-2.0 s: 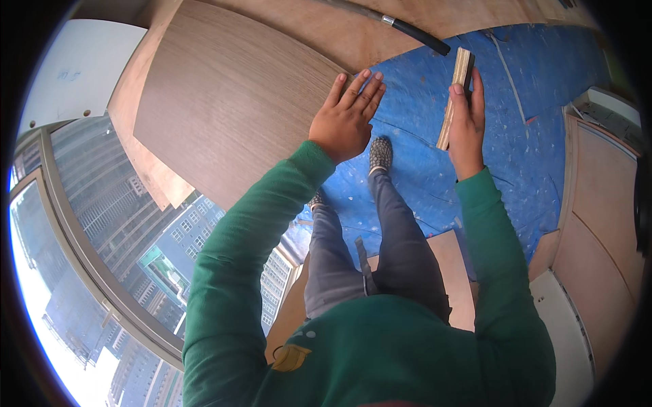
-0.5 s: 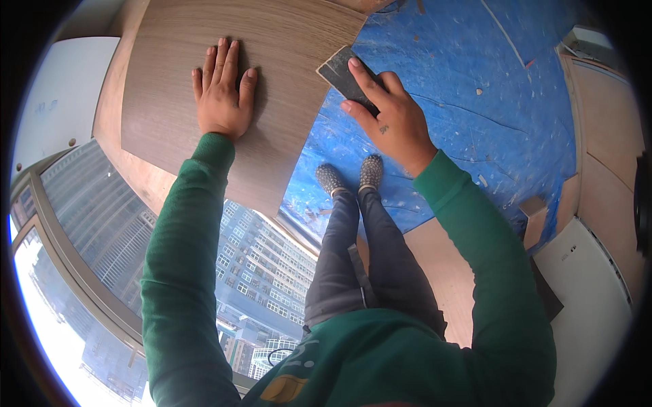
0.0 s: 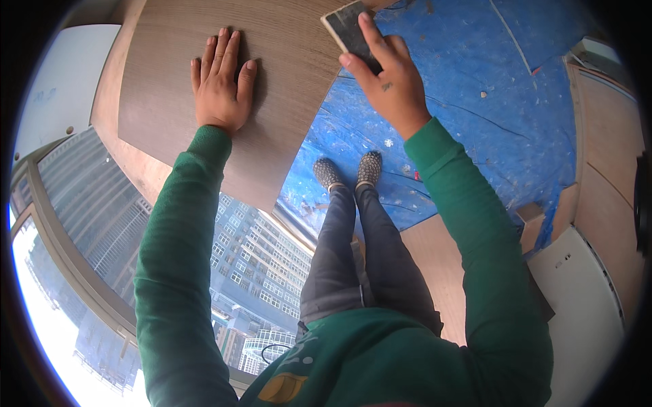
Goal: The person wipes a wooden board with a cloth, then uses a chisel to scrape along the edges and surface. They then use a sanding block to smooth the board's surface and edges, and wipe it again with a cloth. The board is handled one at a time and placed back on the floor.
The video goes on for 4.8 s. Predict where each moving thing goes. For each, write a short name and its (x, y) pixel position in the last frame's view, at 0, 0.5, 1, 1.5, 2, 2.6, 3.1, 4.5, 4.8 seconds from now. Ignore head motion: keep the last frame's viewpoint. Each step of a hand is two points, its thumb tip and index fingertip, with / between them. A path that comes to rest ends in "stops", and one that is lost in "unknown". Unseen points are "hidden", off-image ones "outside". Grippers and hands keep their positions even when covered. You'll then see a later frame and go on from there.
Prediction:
wooden sanding block with black abrasive face: (357, 41) (354, 49) (318, 81) (325, 86) (314, 124) (291, 205) (329, 123) (335, 68) (313, 108)
left hand: (250, 64)/(235, 32) (248, 65)/(232, 33) (245, 61)/(231, 30) (247, 56)/(233, 27) (250, 50)/(234, 21) (256, 45)/(238, 17) (255, 44)/(238, 15) unknown
right hand: (340, 75)/(356, 30) (333, 74)/(361, 35) (302, 119)/(332, 75) (310, 105)/(342, 68) (286, 160)/(315, 122) (270, 217)/(283, 185) (287, 161)/(311, 119) (311, 97)/(347, 61) (300, 126)/(334, 89)

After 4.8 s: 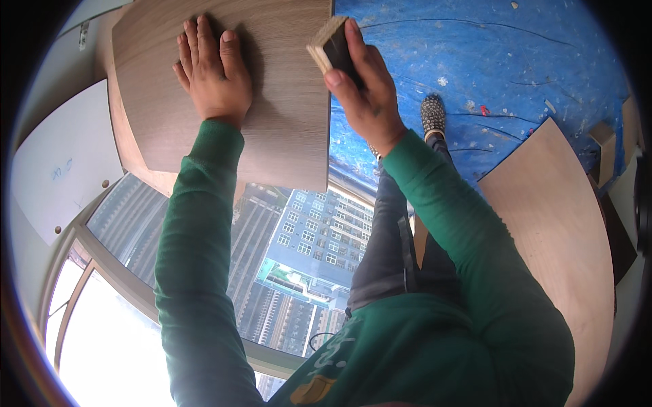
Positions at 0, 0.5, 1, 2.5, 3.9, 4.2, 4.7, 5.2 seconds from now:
wooden sanding block with black abrasive face: (339, 59) (360, 163) (375, 25) (353, 69) hidden hidden hidden hidden
left hand: (231, 35)/(202, 18) (235, 34)/(207, 14) (228, 34)/(201, 19) (238, 35)/(210, 14) (255, 46)/(221, 26) (262, 55)/(224, 33) (265, 47)/(228, 25) (254, 42)/(221, 25)
right hand: (324, 80)/(347, 23) (347, 186)/(350, 127) (338, 17)/outside (339, 73)/(330, 18) unknown

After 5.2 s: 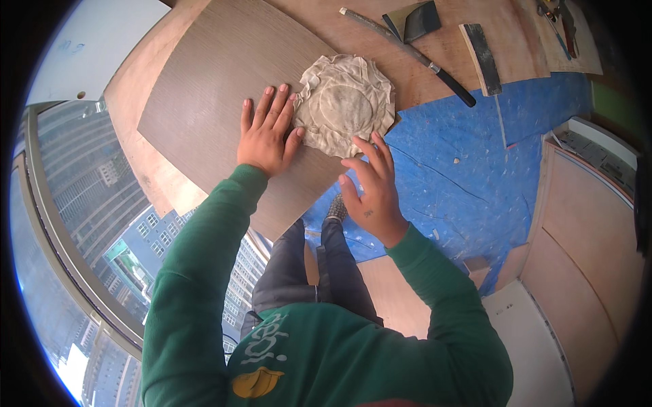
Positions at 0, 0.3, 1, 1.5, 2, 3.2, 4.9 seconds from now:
crumpled beige cloth: (343, 105) (347, 104) (377, 114) (321, 163) (345, 139) (331, 154) (508, 43)
left hand: (298, 129)/(290, 95) (293, 122)/(288, 88) (298, 119)/(287, 83) (298, 120)/(286, 83) (305, 118)/(292, 80) (302, 115)/(287, 78) (294, 128)/(283, 93)
right hand: (340, 178)/(343, 157) (311, 93)/(332, 65) (409, 101)/(406, 103) (354, 151)/(339, 151) (374, 125)/(364, 132) (363, 128)/(349, 136) (437, 21)/(430, 10)

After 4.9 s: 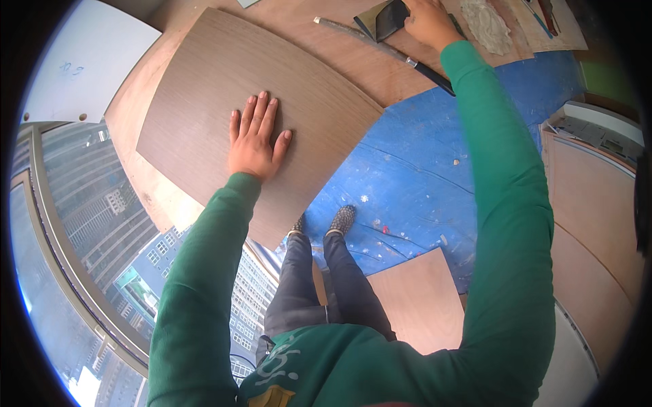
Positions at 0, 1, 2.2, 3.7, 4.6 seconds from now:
folded black sandpaper: (383, 20) (379, 177) (341, 172) (281, 221) (370, 114)
left hand: (285, 132)/(272, 99) (288, 126)/(273, 91) (291, 116)/(275, 83) unknown
right hand: (414, 14)/(406, 5) (387, 175)/(384, 158) (349, 176)/(343, 144) (278, 231)/(270, 221) (368, 134)/(380, 102)

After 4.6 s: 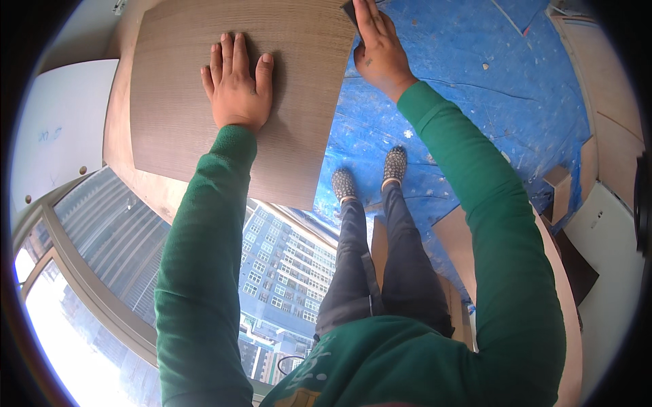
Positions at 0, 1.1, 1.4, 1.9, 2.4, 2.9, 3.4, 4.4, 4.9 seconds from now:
folded black sandpaper: (354, 14) outside (388, 6) outside (355, 30) (353, 18) (344, 81) (431, 113) (418, 163)
right hand: (366, 40)/outside (386, 23)/outside (386, 37)/outside (386, 25)/outside (378, 49)/(339, 16) (374, 49)/(340, 11) (359, 101)/(333, 65) (412, 126)/(432, 98) (406, 176)/(418, 150)

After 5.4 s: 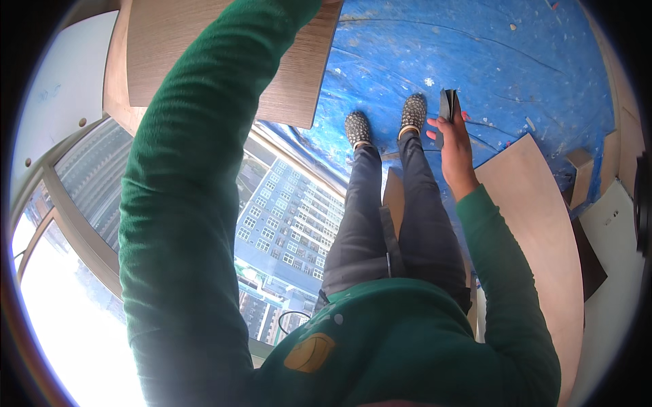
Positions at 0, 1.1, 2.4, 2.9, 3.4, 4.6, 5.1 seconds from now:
folded black sandpaper: (448, 106) (319, 44) outside (378, 40) (464, 108) (499, 129) (520, 152)
right hand: (443, 114)/(447, 95) (318, 76)/(306, 40) outside (369, 71)/(388, 30) (462, 117)/(468, 100) (498, 137)/(499, 123) (518, 158)/(519, 144)

